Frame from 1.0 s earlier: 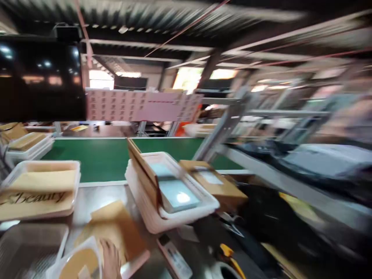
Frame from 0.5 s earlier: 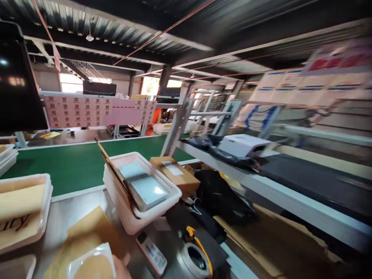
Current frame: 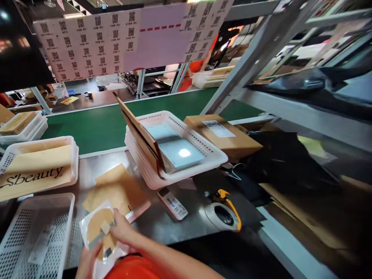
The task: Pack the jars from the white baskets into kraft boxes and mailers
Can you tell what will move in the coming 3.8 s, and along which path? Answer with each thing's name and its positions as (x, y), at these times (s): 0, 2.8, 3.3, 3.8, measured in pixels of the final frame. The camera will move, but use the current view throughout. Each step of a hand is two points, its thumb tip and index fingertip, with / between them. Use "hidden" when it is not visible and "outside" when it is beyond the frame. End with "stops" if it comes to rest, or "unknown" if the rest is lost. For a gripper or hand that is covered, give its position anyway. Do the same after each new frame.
round tan item in clear plastic sleeve: (101, 231) (138, 215) (125, 232) hidden
small kraft envelope: (105, 198) (105, 205) (104, 205) (113, 200)
left hand: (103, 242)/(101, 235) (119, 218)/(117, 223) (116, 217)/(116, 219) (108, 207)/(111, 211)
right hand: (107, 234)/(105, 216) (146, 230)/(139, 209) (141, 238)/(127, 222) unknown

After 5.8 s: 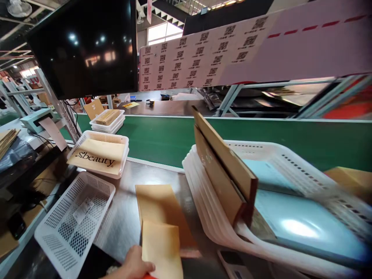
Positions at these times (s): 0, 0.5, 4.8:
small kraft envelope: (152, 226) (154, 240) hidden

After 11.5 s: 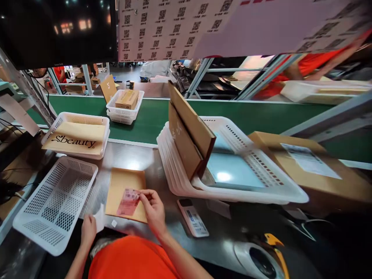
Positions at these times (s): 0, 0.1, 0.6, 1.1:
white label backing paper: (99, 219) (97, 229) (114, 222) hidden
left hand: (94, 214)/(95, 219) (90, 220)/(92, 223) (115, 230)/(116, 232) (125, 237)/(126, 238)

